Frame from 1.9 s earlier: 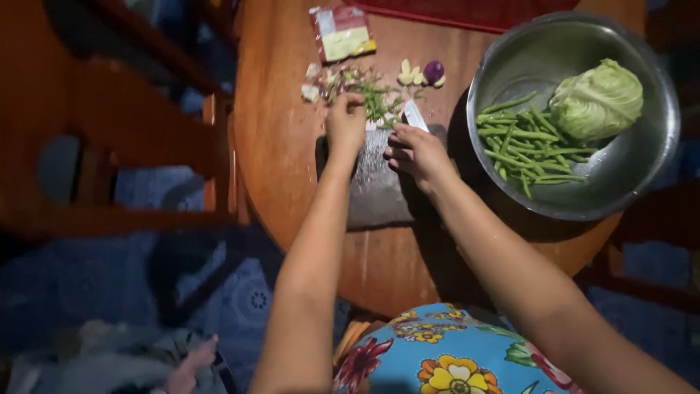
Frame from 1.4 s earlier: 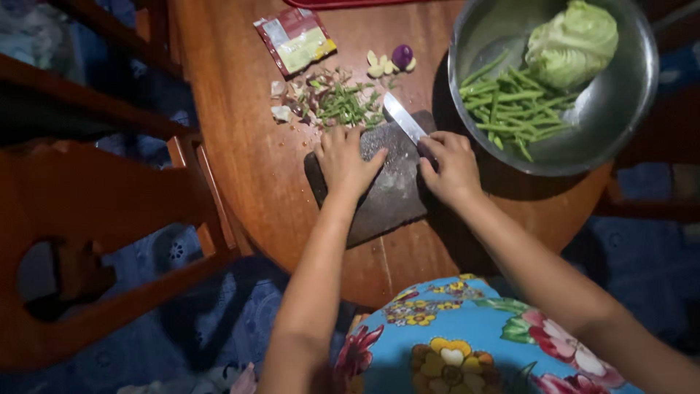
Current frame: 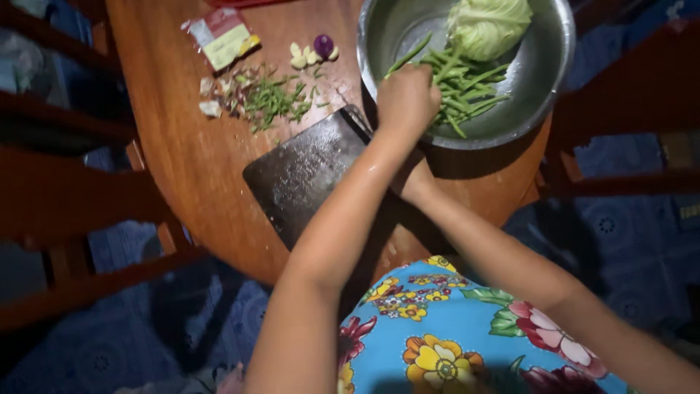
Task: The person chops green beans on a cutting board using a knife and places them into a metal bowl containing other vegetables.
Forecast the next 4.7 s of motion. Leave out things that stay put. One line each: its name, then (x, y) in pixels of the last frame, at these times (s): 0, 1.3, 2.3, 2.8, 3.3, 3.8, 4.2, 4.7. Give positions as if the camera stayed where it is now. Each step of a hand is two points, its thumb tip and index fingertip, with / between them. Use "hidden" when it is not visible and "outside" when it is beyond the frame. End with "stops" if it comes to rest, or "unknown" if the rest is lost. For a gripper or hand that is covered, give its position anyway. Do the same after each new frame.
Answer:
purple-handled knife: (361, 127) (357, 161) (354, 161) stops
green bean: hidden (330, 141) (330, 147) (332, 147) (332, 145) (334, 147) (337, 159) (337, 153)
left hand: (431, 84)/(424, 80) (331, 153)/(330, 139) (331, 154)/(327, 142) (325, 149)/(327, 139) (329, 150)/(328, 139) (335, 153)/(330, 143) (330, 148)/(330, 142) (329, 148)/(331, 143)
right hand: (374, 159)/(380, 140) (368, 202)/(354, 160) (366, 194)/(350, 156) (362, 199)/(347, 160) (361, 204)/(350, 160) (359, 203)/(351, 160) (360, 205)/(349, 165) (359, 201)/(345, 159)

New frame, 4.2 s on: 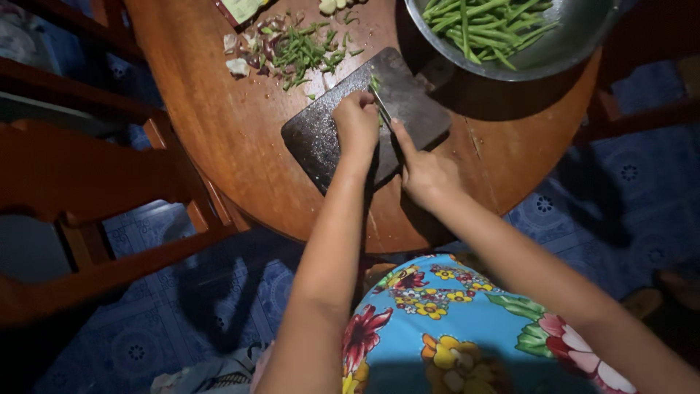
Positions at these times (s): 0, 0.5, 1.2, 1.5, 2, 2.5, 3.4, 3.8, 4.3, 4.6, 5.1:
green bean: (378, 116) (379, 109) (372, 102) (371, 98) (381, 108) (379, 108) (376, 93) (378, 92) (376, 91) (370, 92) (370, 103)
right hand: (409, 165)/(396, 121) (407, 160)/(391, 114) (402, 161)/(399, 115) (403, 157)/(399, 111) (412, 167)/(399, 120) (409, 155)/(393, 112) (407, 162)/(404, 119) (405, 147)/(405, 102) (404, 158)/(397, 111) (403, 157)/(396, 112) (404, 159)/(393, 118)

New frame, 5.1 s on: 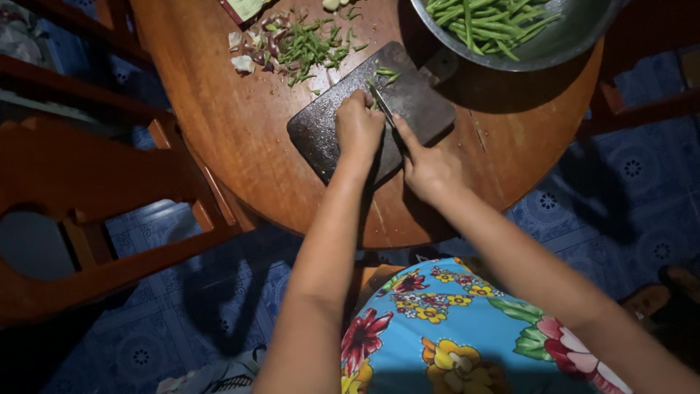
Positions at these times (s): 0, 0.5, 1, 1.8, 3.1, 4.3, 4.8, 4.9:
purple-handled knife: (390, 118) (397, 122) (388, 120) (394, 124) (416, 101) (412, 68) stops
left hand: (373, 111)/(368, 103) (363, 107)/(356, 100) (368, 104)/(367, 96) (366, 103)/(365, 99) (372, 83)/(370, 77) (368, 93)/(371, 92) (376, 93)/(375, 84) (376, 92)/(375, 85)
right hand: (407, 158)/(396, 116) (406, 154)/(400, 112) (407, 162)/(394, 117) (405, 160)/(399, 118) (423, 140)/(426, 99) (381, 95)/(381, 87) (386, 89)/(386, 87) (385, 88)/(385, 86)

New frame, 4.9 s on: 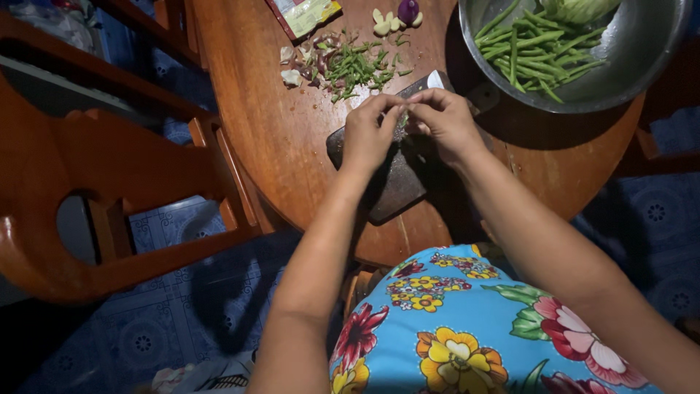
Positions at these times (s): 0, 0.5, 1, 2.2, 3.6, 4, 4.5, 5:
purple-handled knife: (437, 85) (437, 85) (437, 85) (437, 85) (437, 85) (439, 145) (420, 141) (358, 175)
green bean: hidden hidden hidden hidden (502, 16) (370, 107) (381, 164) (350, 177)
left hand: (401, 107)/(401, 101) (400, 112)/(399, 111) (372, 82)/(373, 81) (405, 140)/(404, 127) (507, 30)/(497, 33) (381, 111)/(371, 102) (385, 166)/(372, 147) (352, 177)/(342, 168)
right hand: (411, 105)/(411, 103) (413, 108)/(410, 106) (425, 107)/(423, 103) (446, 104)/(442, 105) (510, 94)/(509, 90) (431, 169)/(444, 127) (430, 162)/(430, 138) (383, 207)/(371, 169)

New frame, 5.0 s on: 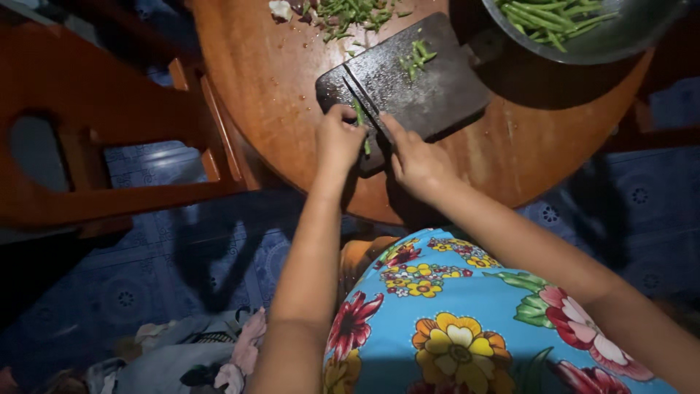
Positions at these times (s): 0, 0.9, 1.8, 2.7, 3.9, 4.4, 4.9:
purple-handled knife: (377, 118) (356, 124) (354, 119) (361, 131) (361, 114) (367, 111) (373, 119)
green bean: (362, 126) (363, 123) (358, 119) (354, 118) (356, 108) stops
left hand: (364, 126)/(354, 116) (360, 119)/(353, 101) (350, 112)/(345, 102) (352, 123)/(347, 110) (356, 116)/(352, 99) (360, 110)/(352, 92) (357, 103)/(353, 91)
right hand: (397, 156)/(387, 116) (390, 173)/(376, 130) (387, 167)/(372, 126) (390, 174)/(378, 134) (386, 170)/(376, 125) (384, 161)/(381, 121) (390, 168)/(385, 129)

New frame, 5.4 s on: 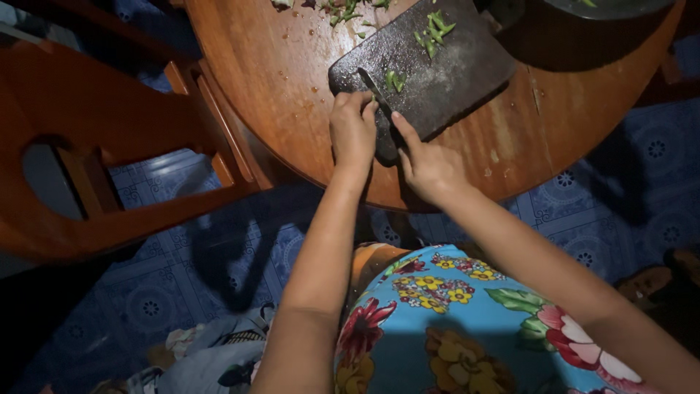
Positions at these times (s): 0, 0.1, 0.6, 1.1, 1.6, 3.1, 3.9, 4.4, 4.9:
purple-handled knife: (389, 113) (390, 113) (425, 120) (427, 131) (469, 91) outside (471, 88) (464, 93) (449, 79)
bunch of chopped green bean pieces: (434, 33) (434, 33) (434, 33) (434, 33) (433, 33) outside hidden hidden hidden
left hand: (372, 103)/(370, 96) (371, 101)/(367, 91) (372, 87)/(368, 82) (411, 74)/(404, 54) (432, 51)/(426, 12) outside (450, 81)/(441, 71) (442, 79)/(442, 52) (441, 78)/(441, 55)
right hand: (401, 154)/(396, 113) (404, 156)/(400, 115) (429, 155)/(435, 110) (421, 150)/(435, 105) (462, 116)/(478, 68) outside (482, 133)/(479, 87) (478, 139)/(473, 94) (464, 128)/(457, 77)

